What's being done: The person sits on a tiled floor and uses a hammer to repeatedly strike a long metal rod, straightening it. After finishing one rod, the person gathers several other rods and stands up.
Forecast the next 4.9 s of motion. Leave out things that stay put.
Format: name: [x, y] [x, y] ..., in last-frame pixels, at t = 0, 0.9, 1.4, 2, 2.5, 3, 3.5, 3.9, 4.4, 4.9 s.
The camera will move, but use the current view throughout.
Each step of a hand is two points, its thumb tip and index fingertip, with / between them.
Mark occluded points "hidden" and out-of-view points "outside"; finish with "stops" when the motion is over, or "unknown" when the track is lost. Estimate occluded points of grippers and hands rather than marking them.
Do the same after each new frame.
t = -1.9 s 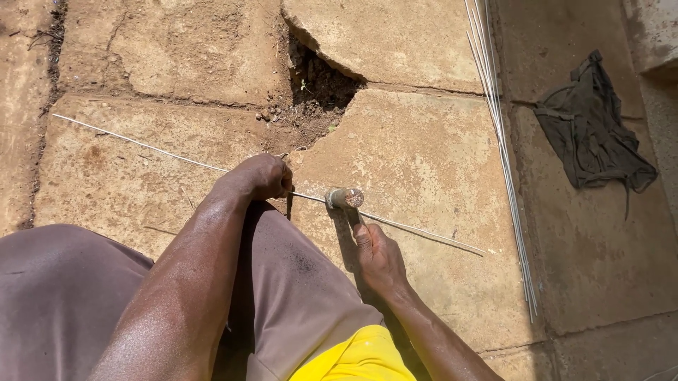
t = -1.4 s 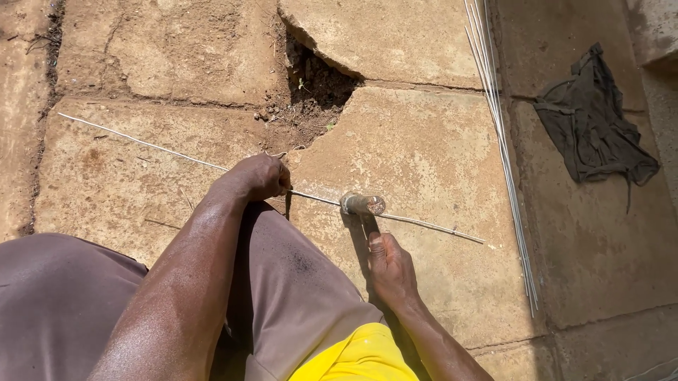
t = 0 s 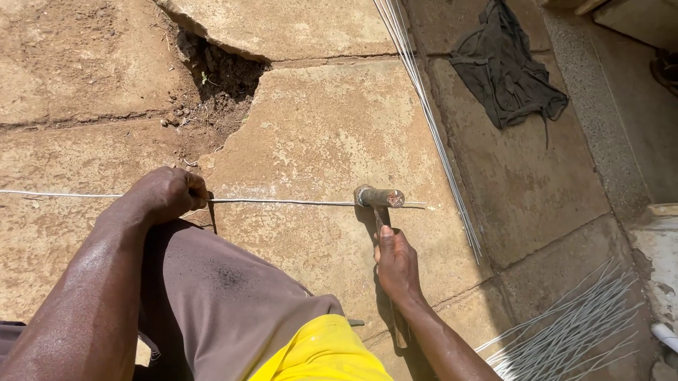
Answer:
hammer with wooden handle: [382, 218] [371, 211] [359, 206] [326, 205] [348, 214] [414, 212] [354, 220] [335, 212] [309, 219] [273, 229]
long thin metal rod: [201, 199] [199, 197] [196, 198] [196, 199] [199, 200] [198, 199] [192, 201] [187, 202] [180, 198] [186, 198]
right hand: [388, 231]/[375, 244] [373, 223]/[362, 244] [361, 218]/[353, 235] [330, 215]/[330, 238] [352, 224]/[343, 245] [413, 216]/[394, 231] [359, 225]/[348, 243] [346, 216]/[338, 236] [327, 219]/[323, 242] [291, 225]/[294, 242]

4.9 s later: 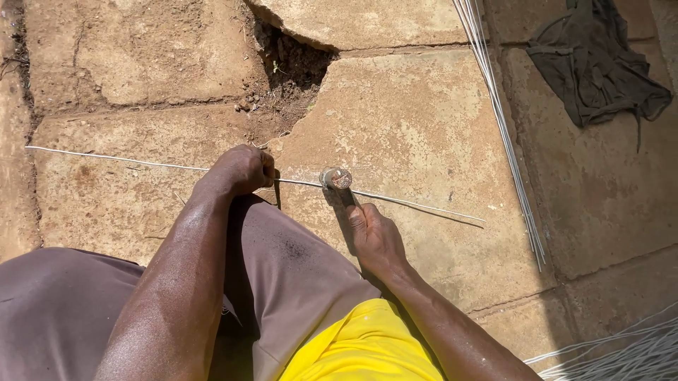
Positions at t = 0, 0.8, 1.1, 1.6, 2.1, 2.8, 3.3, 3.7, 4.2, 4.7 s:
hammer with wooden handle: [349, 200] [409, 244] [410, 240] [410, 240] [410, 240] [410, 240] [410, 240] [407, 239] [442, 221] [469, 187]
long thin metal rod: [256, 176] [259, 165] [252, 158] [275, 166] [274, 167] [146, 84] [196, 135] [193, 164] [198, 167] [206, 170]
left hand: [269, 187]/[268, 184] [274, 176]/[277, 176] [272, 171]/[277, 172] [314, 173]/[307, 178] [317, 171]/[309, 179] outside [229, 142]/[233, 141] [237, 170]/[232, 176] [234, 171]/[231, 176] [236, 171]/[232, 186]
right hand: [352, 207]/[352, 225] [408, 219]/[412, 225] [379, 180]/[379, 180] [368, 182]/[378, 188] [371, 175]/[381, 186] [268, 161]/[259, 135] [363, 217]/[365, 195] [384, 271]/[406, 246] [432, 233]/[424, 238] [456, 207]/[454, 211]

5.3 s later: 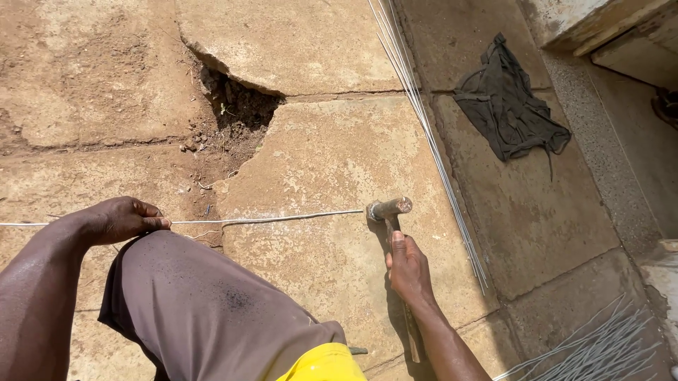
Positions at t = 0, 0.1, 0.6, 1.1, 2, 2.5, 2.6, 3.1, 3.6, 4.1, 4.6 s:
hammer with wooden handle: [394, 228] [397, 227] [378, 220] [357, 220] [333, 226] [336, 223] [338, 221] [345, 224] [342, 228] [331, 224] [314, 231]
long thin metal rod: [133, 223] [135, 223] [139, 224] [137, 221] [145, 215] [145, 215] [147, 217] [146, 212] [145, 218] stops
left hand: [167, 219]/[162, 234] [164, 220]/[160, 235] [168, 218]/[167, 229] [171, 220]/[168, 233] [181, 219]/[180, 226] [184, 221]/[180, 229] [184, 221]/[182, 229] [185, 218]/[186, 220] [187, 221]/[187, 225] stops
right hand: [401, 234]/[387, 246] [404, 232]/[389, 244] [387, 226]/[374, 242] [367, 226]/[358, 242] [345, 231]/[344, 248] [351, 225]/[347, 245] [351, 224]/[347, 242] [360, 228]/[352, 248] [358, 232]/[349, 251] [345, 228]/[340, 247] [326, 230]/[325, 245]

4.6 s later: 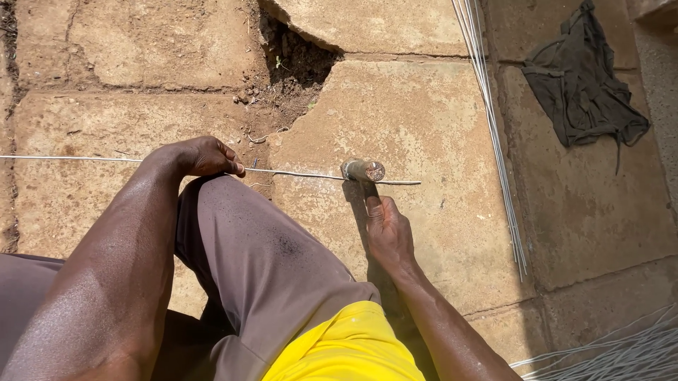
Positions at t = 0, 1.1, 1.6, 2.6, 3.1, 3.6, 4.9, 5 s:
hammer with wooden handle: [371, 192] [346, 175] [327, 172] [332, 169] [320, 171] [325, 171] [319, 171] [324, 169]
long thin metal rod: [199, 165] [197, 161] [197, 157] [190, 165] stops
left hand: [238, 172]/[238, 176] [246, 169]/[249, 176] [247, 167]/[249, 172] [248, 163]/[251, 173] [247, 165]/[252, 175] [252, 162]/[256, 170] stops
right hand: [372, 197]/[367, 212] [351, 184]/[349, 201] [331, 180]/[331, 196] [337, 173]/[334, 195] [326, 179]/[326, 194] stops

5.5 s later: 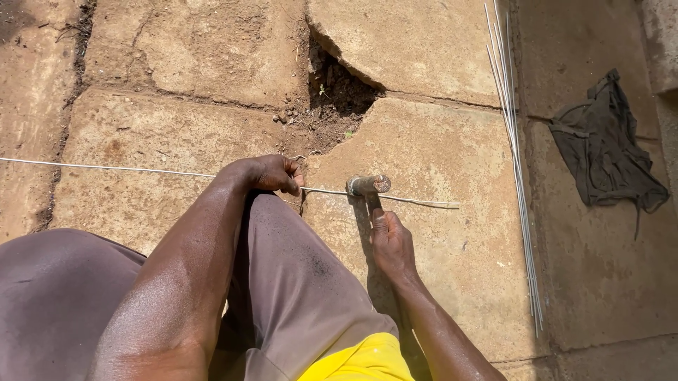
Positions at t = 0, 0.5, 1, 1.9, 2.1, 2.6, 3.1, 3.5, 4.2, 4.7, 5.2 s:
hammer with wooden handle: [374, 205] [371, 206] [356, 209] [368, 202] [354, 214] [391, 212] [400, 211] [417, 213] [429, 220] [446, 224] [424, 230]
long thin metal rod: [233, 179] [236, 177] [233, 177] [234, 172] [233, 172] [239, 173] [242, 176] [245, 174] [248, 174] [254, 175] [255, 173]
right hand: [378, 212]/[371, 229] [377, 213]/[369, 230] [362, 214]/[356, 228] [373, 211]/[367, 228] [359, 222]/[353, 234] [395, 218]/[384, 233] [404, 218]/[394, 233] [425, 222]/[410, 239] [432, 226]/[423, 242] [454, 229]/[438, 245] [429, 238]/[419, 254]

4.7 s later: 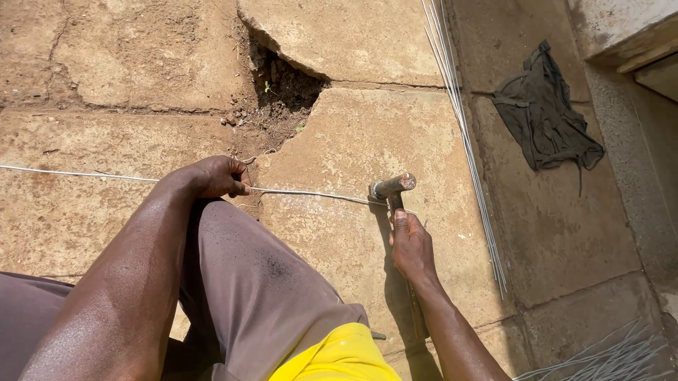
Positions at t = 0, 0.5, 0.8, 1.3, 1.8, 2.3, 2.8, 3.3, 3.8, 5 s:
hammer with wooden handle: [397, 206] [377, 215] [380, 217] [412, 213] [444, 216] [433, 228] [427, 234] [405, 226] [371, 216] [319, 209]
long thin metal rod: [195, 184] [196, 182] [200, 184] [203, 183] [207, 183] [209, 179] [207, 183] [205, 181] [200, 179] [202, 184]
right hand: [404, 210]/[393, 228] [382, 222]/[376, 239] [385, 224]/[374, 236] [419, 219]/[405, 234] [451, 222]/[434, 234] [440, 232]/[423, 244] [435, 239]/[419, 252] [412, 232]/[397, 251] [379, 222]/[369, 239] [324, 212]/[319, 230]

